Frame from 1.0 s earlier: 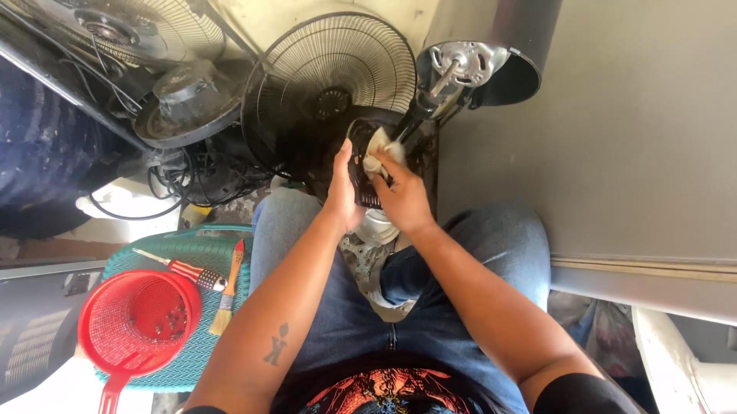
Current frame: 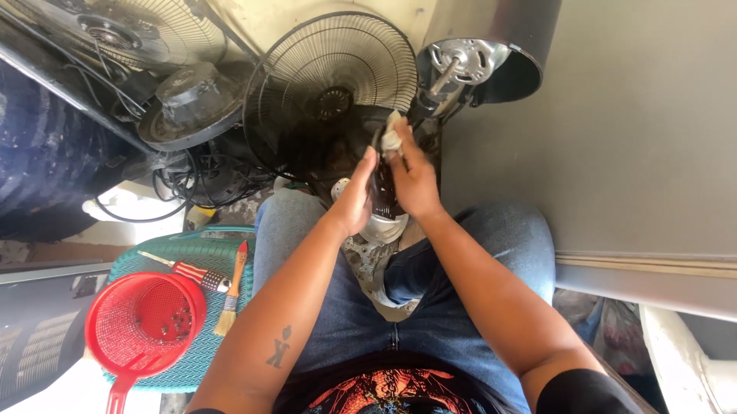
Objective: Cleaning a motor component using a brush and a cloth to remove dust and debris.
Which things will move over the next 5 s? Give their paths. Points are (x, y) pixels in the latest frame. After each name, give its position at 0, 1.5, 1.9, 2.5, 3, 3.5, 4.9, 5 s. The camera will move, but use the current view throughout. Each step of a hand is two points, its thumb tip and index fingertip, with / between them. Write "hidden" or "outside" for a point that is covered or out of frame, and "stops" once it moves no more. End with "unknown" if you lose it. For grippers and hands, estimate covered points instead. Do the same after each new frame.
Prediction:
black plastic vented motor cover: (382, 175) (317, 147) (328, 141) (334, 140) (356, 157) (369, 159) (368, 164) (356, 150)
off-white cleaning cloth: (391, 135) (343, 178) (353, 171) (362, 158) (373, 156) (381, 146) (368, 161) (352, 169)
left hand: (358, 151)/(382, 155) (291, 126)/(311, 123) (309, 129)/(322, 126) (319, 135)/(335, 128) (332, 142)/(360, 140) (350, 144)/(363, 145) (340, 148)/(367, 151) (331, 164)/(339, 139)
right hand: (385, 159)/(390, 128) (348, 195)/(341, 174) (356, 191)/(352, 173) (351, 186)/(346, 160) (373, 176)/(366, 152) (388, 165)/(386, 140) (371, 168)/(375, 143) (349, 192)/(348, 165)

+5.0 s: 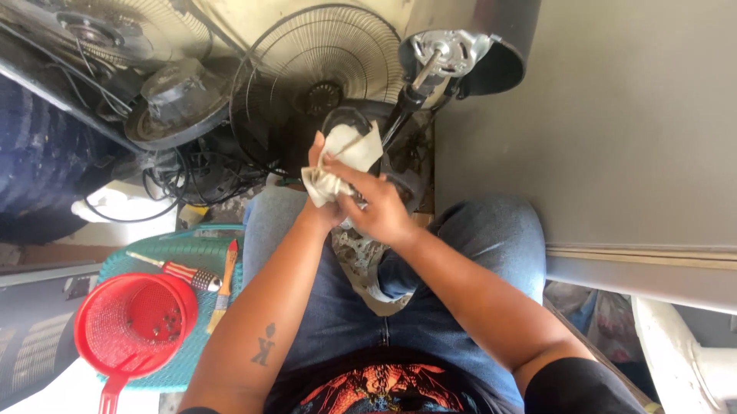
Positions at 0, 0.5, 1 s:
black plastic vented motor cover: (347, 144) (337, 144) (308, 138)
off-white cleaning cloth: (340, 163) (368, 147) (334, 171)
left hand: (321, 158)/(329, 132) (308, 132)/(348, 132) (279, 123)/(327, 123)
right hand: (338, 187)/(336, 159) (366, 169)/(361, 139) (333, 204)/(314, 177)

